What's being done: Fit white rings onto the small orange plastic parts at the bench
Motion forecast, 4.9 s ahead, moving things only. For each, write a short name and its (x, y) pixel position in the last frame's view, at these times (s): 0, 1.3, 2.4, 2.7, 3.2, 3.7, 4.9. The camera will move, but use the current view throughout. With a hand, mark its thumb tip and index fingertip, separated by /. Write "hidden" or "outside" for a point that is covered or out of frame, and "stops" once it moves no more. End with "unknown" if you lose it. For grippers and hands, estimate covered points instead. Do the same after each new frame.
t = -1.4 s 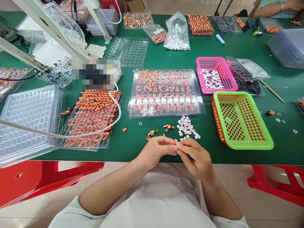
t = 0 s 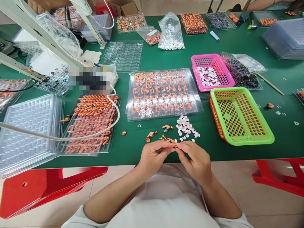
small orange plastic part: (174, 144) (176, 147) (175, 146) (177, 147) (175, 150) (175, 150) (171, 151)
left hand: (174, 149)/(176, 147) (174, 144)/(171, 149) (173, 144)/(173, 149) (179, 157)/(175, 140) (180, 158)/(177, 144) (180, 157)/(177, 144) (172, 155)/(173, 146)
right hand: (180, 151)/(175, 146) (178, 149)/(175, 146) (177, 151)/(173, 141) (179, 152)/(174, 144) (179, 156)/(175, 145) (179, 154)/(174, 146) (173, 156)/(168, 148)

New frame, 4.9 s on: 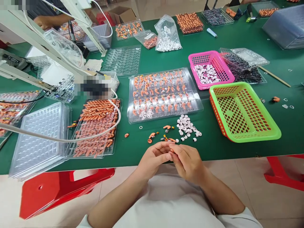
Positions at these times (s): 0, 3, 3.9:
small orange plastic part: (171, 150) hidden (111, 110)
left hand: (172, 155)/(174, 145) (106, 119)/(107, 116) (112, 109)/(112, 113)
right hand: (173, 155)/(168, 147) (180, 153)/(175, 148) (180, 153)/(176, 148)

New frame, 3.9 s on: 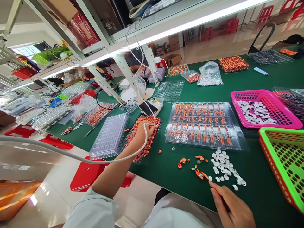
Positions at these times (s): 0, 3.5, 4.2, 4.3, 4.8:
small orange plastic part with yellow-tipped ribbon: (199, 158) hidden (217, 179) (215, 185) (212, 188)
right hand: (215, 195)/(210, 186) (205, 165)/(200, 162) (215, 174)/(211, 174) (217, 183)/(214, 184) (214, 190)/(213, 189)

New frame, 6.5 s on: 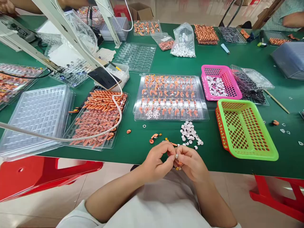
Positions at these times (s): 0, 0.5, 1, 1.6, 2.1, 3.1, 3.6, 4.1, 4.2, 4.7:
small orange plastic part with yellow-tipped ribbon: (177, 160) (179, 153) (177, 153) (177, 153) (177, 154) (187, 174) (197, 174) (199, 160) (195, 164) (181, 158)
left hand: (174, 155)/(175, 160) (176, 153)/(178, 155) (175, 151)/(177, 153) (173, 150)/(176, 153) (173, 152)/(177, 157) (148, 105)/(152, 106) (185, 140)/(184, 141) (188, 144)/(187, 145) (189, 147)/(189, 149) (180, 147)/(185, 152)
right hand: (178, 155)/(180, 161) (181, 150)/(181, 156) (180, 150)/(178, 154) (180, 150)/(178, 154) (179, 150)/(179, 156) (187, 170)/(189, 173) (197, 170)/(197, 173) (200, 161)/(201, 165) (197, 163)/(197, 166) (184, 163)/(182, 163)

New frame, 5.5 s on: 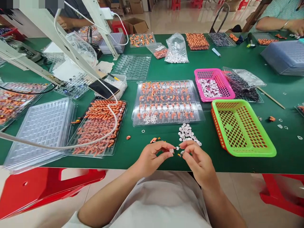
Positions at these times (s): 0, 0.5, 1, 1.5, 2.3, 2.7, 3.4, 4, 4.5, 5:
small orange plastic part with yellow-tipped ribbon: (182, 153) (176, 154) (176, 155) (177, 157) (177, 159) (176, 158) (177, 155) (178, 158) (178, 159) (177, 156)
small white plastic piece: (171, 151) (174, 153) (175, 154) (176, 157) (176, 157) (176, 157) (176, 153) (177, 156) (176, 157) (177, 155)
left hand: (172, 153)/(174, 150) (174, 156)/(180, 152) (175, 157)/(179, 155) (175, 158)/(180, 157) (175, 158)/(180, 157) (173, 158)/(179, 158) (176, 156)/(178, 154) (176, 157)/(179, 156) (175, 158)/(181, 158) (176, 158)/(179, 155)
right hand: (185, 153)/(184, 158) (179, 154)/(179, 159) (179, 154)/(180, 160) (178, 156)/(181, 161) (179, 156)/(181, 161) (178, 155)/(180, 160) (179, 152)/(178, 155) (178, 154)/(180, 160) (176, 156)/(180, 161) (179, 156)/(181, 161)

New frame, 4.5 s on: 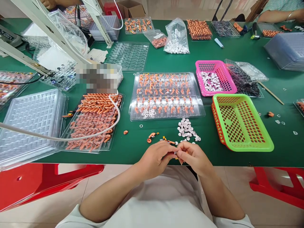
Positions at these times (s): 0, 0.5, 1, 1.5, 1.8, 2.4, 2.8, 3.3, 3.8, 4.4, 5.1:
small orange plastic part with yellow-tipped ribbon: (177, 154) (177, 151) (177, 151) (176, 153) (175, 152) (175, 151) (175, 152) (176, 153) (175, 155) (176, 148) (190, 155)
small white plastic piece: (176, 153) (176, 150) (177, 150) (176, 151) (175, 151) (175, 149) (176, 150) (176, 152) (175, 153) (175, 147) (189, 154)
left hand: (174, 153)/(180, 153) (176, 153)/(178, 150) (174, 153)/(180, 149) (175, 152)/(178, 151) (174, 153)/(177, 152) (173, 151)/(178, 149) (173, 152)/(180, 150) (173, 153)/(179, 151) (172, 152)/(179, 152) (172, 147)/(177, 146) (149, 142)/(153, 137)
right hand: (176, 151)/(180, 157) (178, 151)/(181, 156) (181, 151)/(180, 154) (180, 152)/(179, 155) (179, 153)/(178, 157) (179, 151)/(177, 153) (179, 151)/(178, 154) (180, 152)/(179, 156) (179, 153)/(179, 156) (178, 152)/(177, 146) (192, 155)/(191, 157)

